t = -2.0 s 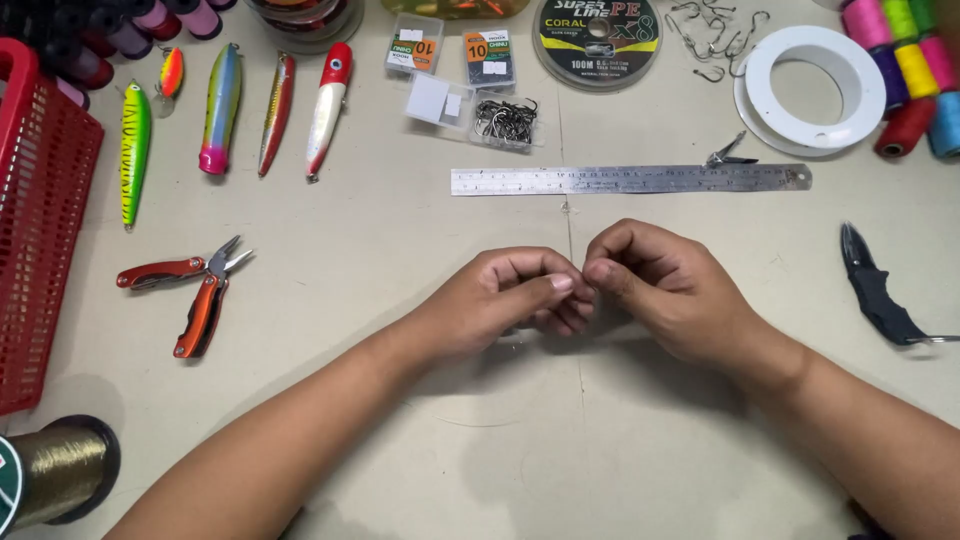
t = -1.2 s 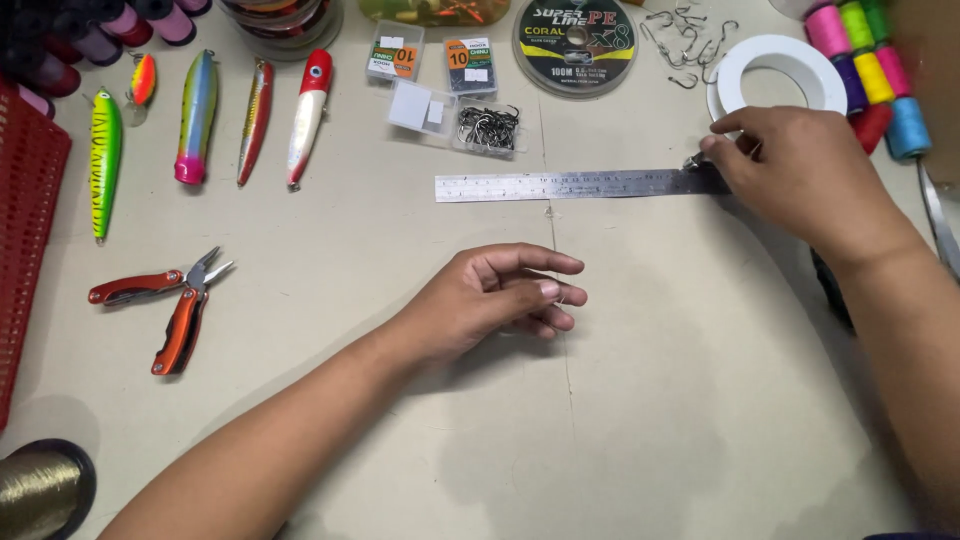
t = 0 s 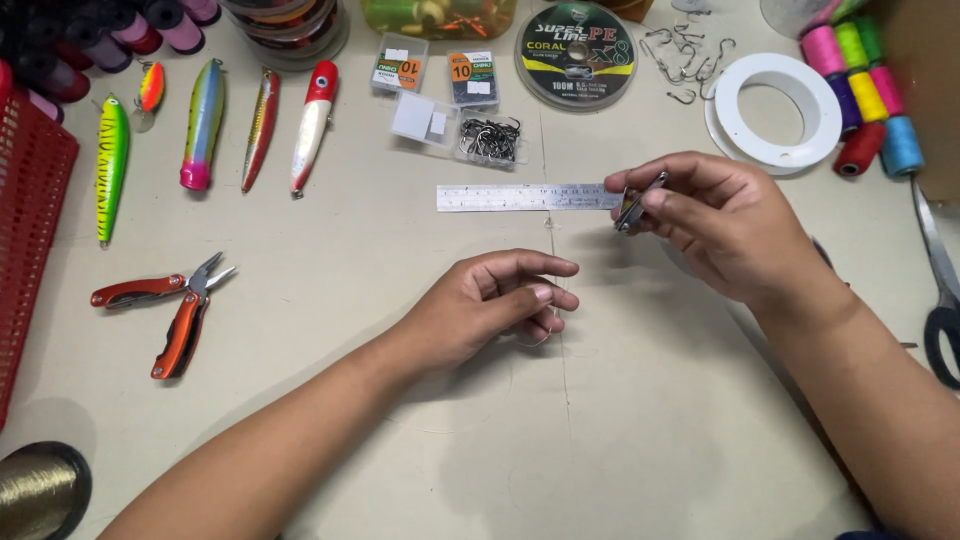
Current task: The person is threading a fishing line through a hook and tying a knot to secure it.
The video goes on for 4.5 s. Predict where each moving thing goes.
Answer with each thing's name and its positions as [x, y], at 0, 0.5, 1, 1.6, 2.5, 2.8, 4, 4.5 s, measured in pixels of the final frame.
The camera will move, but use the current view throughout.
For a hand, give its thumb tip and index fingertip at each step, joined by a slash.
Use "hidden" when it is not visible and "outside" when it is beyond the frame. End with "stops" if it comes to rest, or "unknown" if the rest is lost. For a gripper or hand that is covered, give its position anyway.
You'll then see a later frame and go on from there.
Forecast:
metal nail clipper: [638, 204] [612, 235] [594, 278] [586, 277] [575, 279] [576, 280] [577, 284] [654, 194]
thin clear fishing line: [543, 326] [548, 321] [544, 312] [546, 317] [548, 292] [548, 292] [550, 298] [539, 310]
left hand: [549, 293]/[574, 273] [544, 286]/[573, 269] [534, 272]/[570, 267] [535, 271]/[569, 271] [533, 270]/[569, 271] [533, 273]/[570, 273] stops
right hand: [650, 201]/[628, 182] [606, 244]/[592, 235] [609, 286]/[589, 260] [605, 302]/[605, 258] [589, 277]/[581, 260] [587, 279]/[578, 262] [588, 279]/[583, 265] [649, 220]/[660, 172]

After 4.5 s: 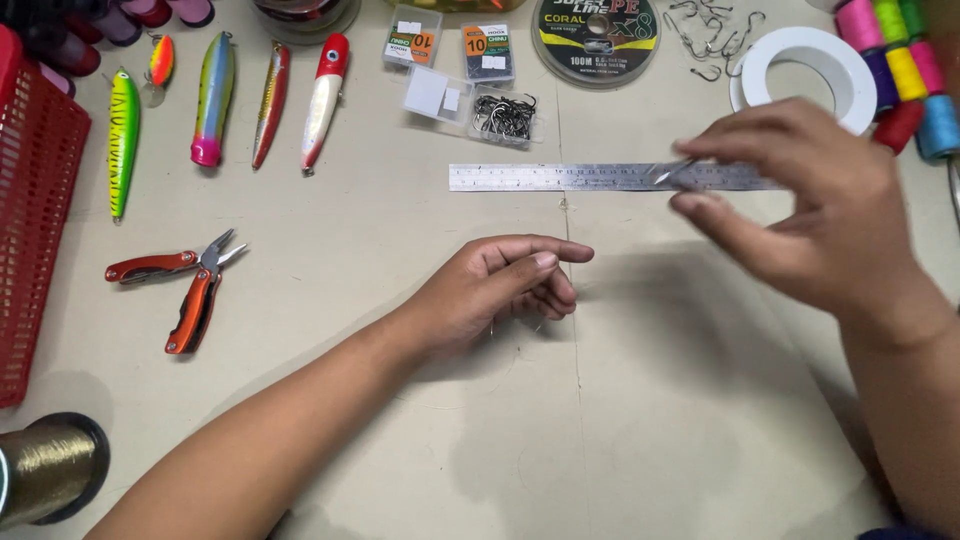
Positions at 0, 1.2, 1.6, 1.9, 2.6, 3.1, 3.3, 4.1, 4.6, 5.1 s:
metal nail clipper: [674, 174] [708, 131] stops
thin clear fishing line: [552, 293] [587, 241] [580, 213] [592, 224] [612, 254] [613, 246] [609, 244] [588, 229] [576, 241] [575, 241]
left hand: [551, 258]/[588, 257] [537, 256]/[569, 240] [565, 269]/[589, 252] [502, 127]/[524, 117] outside [523, 105]/[524, 85] [509, 99]/[527, 82] [542, 200]/[554, 162] [536, 212]/[537, 181] [540, 218]/[542, 188]
right hand: [669, 199]/[682, 149] [607, 233]/[594, 226] [593, 208]/[583, 212] [606, 212]/[597, 215] [625, 229]/[638, 238] [625, 232]/[620, 240] [621, 229]/[617, 233] [599, 223]/[590, 224] [583, 237]/[578, 244] [582, 237]/[577, 245]

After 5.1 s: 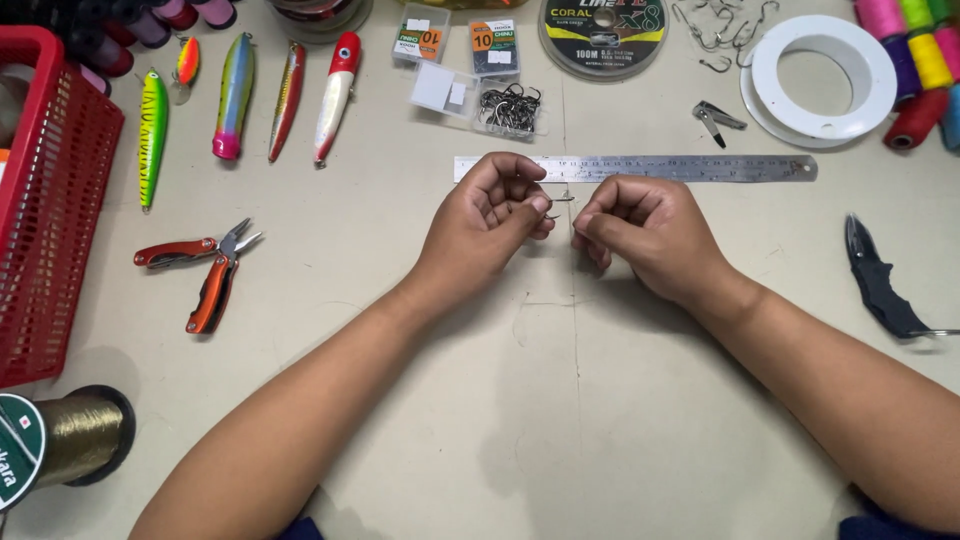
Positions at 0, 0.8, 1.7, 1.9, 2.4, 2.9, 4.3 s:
small dark fishing hook: [557, 201] [559, 209] [578, 224] [579, 228] [579, 230] [578, 231] [573, 219]
thin clear fishing line: [573, 225] [570, 207] [596, 211] [590, 213] [586, 214] [584, 216] [576, 213]
left hand: [538, 202]/[541, 174] [544, 212]/[551, 185] [554, 225]/[570, 208] [556, 229]/[571, 215] [555, 230]/[571, 217] [555, 230]/[571, 220] [548, 217]/[563, 206]
right hand: [580, 222]/[575, 229] [578, 214]/[569, 201] [616, 206]/[608, 195] [602, 215]/[604, 192] [598, 211]/[595, 194] [596, 213]/[590, 197] [586, 235]/[581, 201]

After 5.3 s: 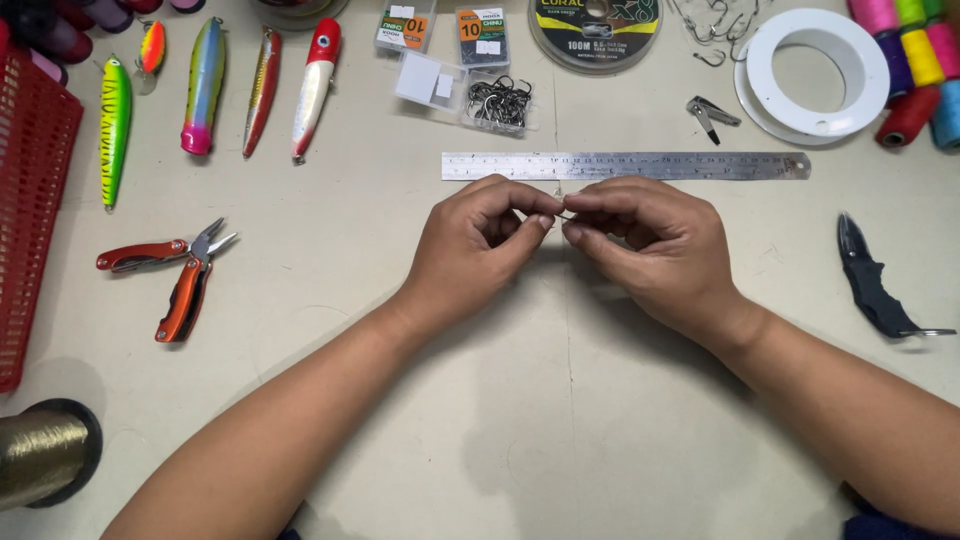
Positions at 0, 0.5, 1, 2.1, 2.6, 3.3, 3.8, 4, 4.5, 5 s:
small dark fishing hook: [562, 218] [565, 217] [574, 225] [558, 245] [570, 240] [553, 209] [557, 214] [557, 214] [556, 214] [559, 224]
thin clear fishing line: [567, 216] [571, 221] [579, 226] [576, 244] [574, 240] [573, 210] [565, 218] [565, 218] [569, 215] [567, 226]
left hand: [536, 217]/[553, 203] [540, 216]/[556, 201] [549, 225]/[560, 214] [582, 269]/[587, 220] [564, 249]/[576, 228] [543, 213]/[547, 208] [546, 212]/[553, 207] [548, 216]/[555, 207] [546, 216]/[549, 210] [551, 229]/[554, 223]
right hand: [577, 230]/[576, 196] [579, 240]/[608, 167] [583, 234]/[600, 177] [590, 244]/[582, 234] [589, 245]/[580, 240] [606, 216]/[611, 176] [577, 228]/[574, 212] [578, 224]/[574, 216] [588, 224]/[582, 207] [573, 225]/[581, 219]

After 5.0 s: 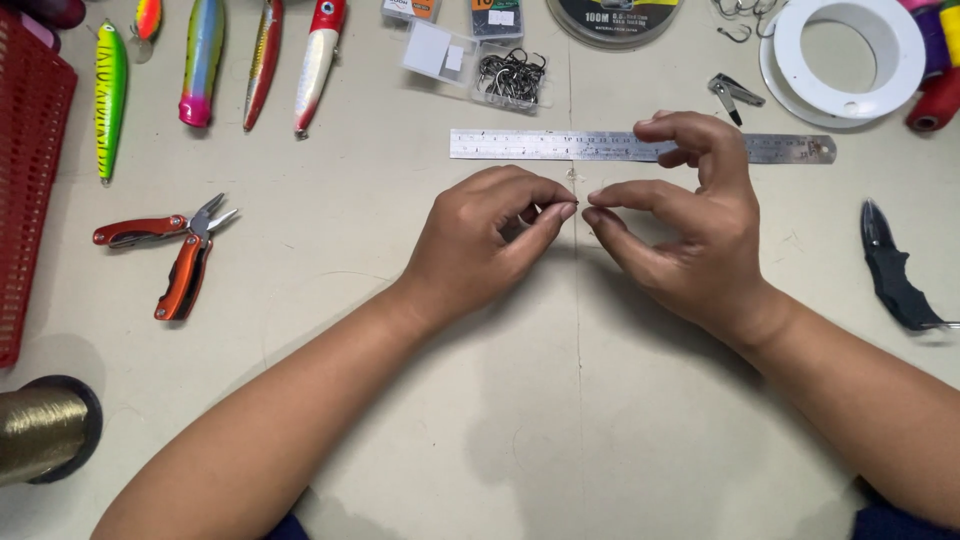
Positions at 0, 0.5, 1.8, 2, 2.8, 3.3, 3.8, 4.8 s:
small dark fishing hook: [576, 202] [578, 207] [576, 203] [576, 203] [586, 215] [592, 222] [595, 219] [650, 164]
thin clear fishing line: [583, 206] [587, 210] [605, 203] [606, 203] [594, 220] [596, 218] [597, 218] [664, 165]
left hand: [567, 208]/[570, 202] [572, 213]/[567, 210] [569, 210]/[568, 207] [569, 209]/[569, 207] [569, 215]/[584, 219] [585, 223]/[585, 209] [583, 225]/[584, 221] [627, 159]/[622, 169]
right hand: [590, 204]/[599, 198] [600, 206]/[603, 200] [637, 193]/[646, 193] [642, 193]/[651, 193] [599, 222]/[598, 227] [602, 217]/[604, 225] [599, 220]/[605, 227] [720, 138]/[691, 92]

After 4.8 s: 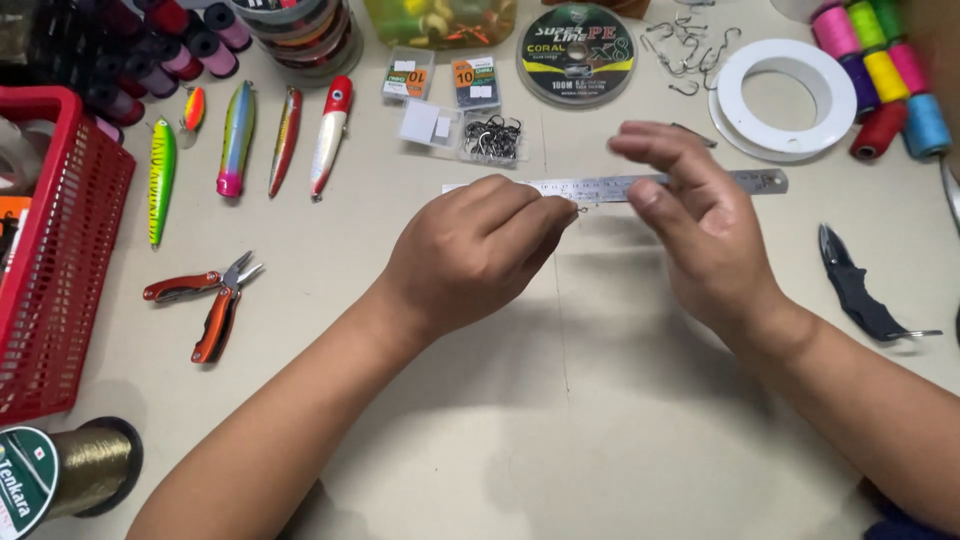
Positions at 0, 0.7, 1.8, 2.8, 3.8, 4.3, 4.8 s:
small dark fishing hook: [581, 208] [577, 181] [589, 206] [592, 209] [603, 228] [604, 227] [595, 221]
thin clear fishing line: [591, 208] [590, 186] [594, 209] [593, 217] [607, 224] [605, 224] [595, 224]
left hand: [561, 206]/[560, 214] [560, 189]/[560, 189] [569, 210]/[575, 211] [579, 213]/[574, 219] [584, 235]/[585, 233] [581, 228]/[588, 225] [564, 213]/[579, 220]
right hand: [636, 185]/[616, 149] [599, 198]/[611, 185] [597, 208]/[597, 212] [589, 231]/[603, 226] [612, 214]/[620, 207] [608, 213]/[607, 218] [595, 226]/[594, 227]

